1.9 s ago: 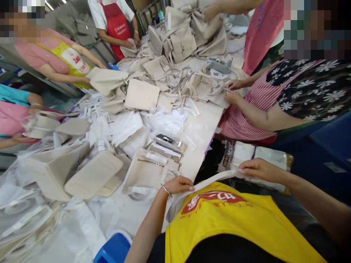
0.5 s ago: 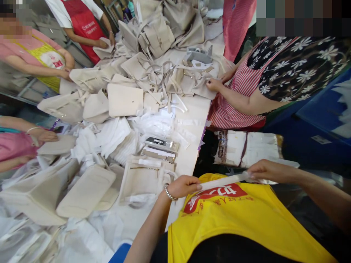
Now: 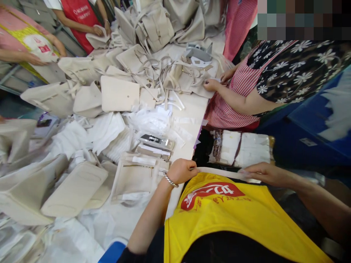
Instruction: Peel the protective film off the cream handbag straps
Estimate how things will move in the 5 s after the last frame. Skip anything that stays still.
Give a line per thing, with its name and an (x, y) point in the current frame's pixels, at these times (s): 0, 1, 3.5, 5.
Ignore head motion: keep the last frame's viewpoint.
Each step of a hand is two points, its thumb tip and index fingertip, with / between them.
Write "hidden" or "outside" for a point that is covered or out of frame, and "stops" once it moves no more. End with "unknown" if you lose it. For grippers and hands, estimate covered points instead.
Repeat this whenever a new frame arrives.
cream handbag with straps: (136, 179) (136, 179) (136, 179) (146, 185)
long cream strap in translucent film: (220, 173) (194, 176) (172, 180) (143, 197)
left hand: (199, 169)/(193, 174) (181, 176)/(181, 167) (155, 190)/(154, 190) (122, 186)/(119, 182)
right hand: (247, 177)/(245, 181) (203, 175)/(209, 179) (181, 181)/(187, 176) unknown

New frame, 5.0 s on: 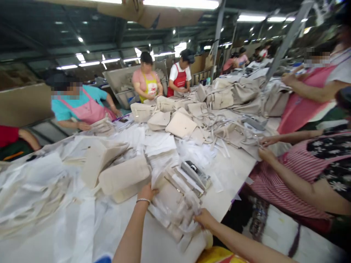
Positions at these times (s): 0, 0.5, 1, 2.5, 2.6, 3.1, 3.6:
cream handbag with straps: (174, 206) (167, 212) (158, 233) (167, 225) (168, 224) (191, 207) (191, 207)
long cream strap in translucent film: (167, 218) (162, 193) outside (166, 259) (163, 258) (178, 197) (226, 200)

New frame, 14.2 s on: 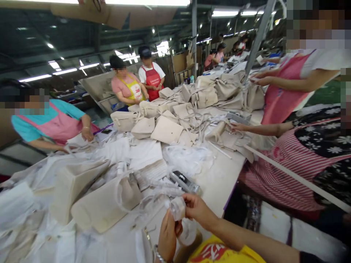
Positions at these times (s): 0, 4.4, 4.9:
long cream strap in translucent film: (180, 212) (182, 211) (172, 194)
right hand: (179, 212)/(178, 205) (190, 217)/(187, 217) (177, 200)/(177, 199)

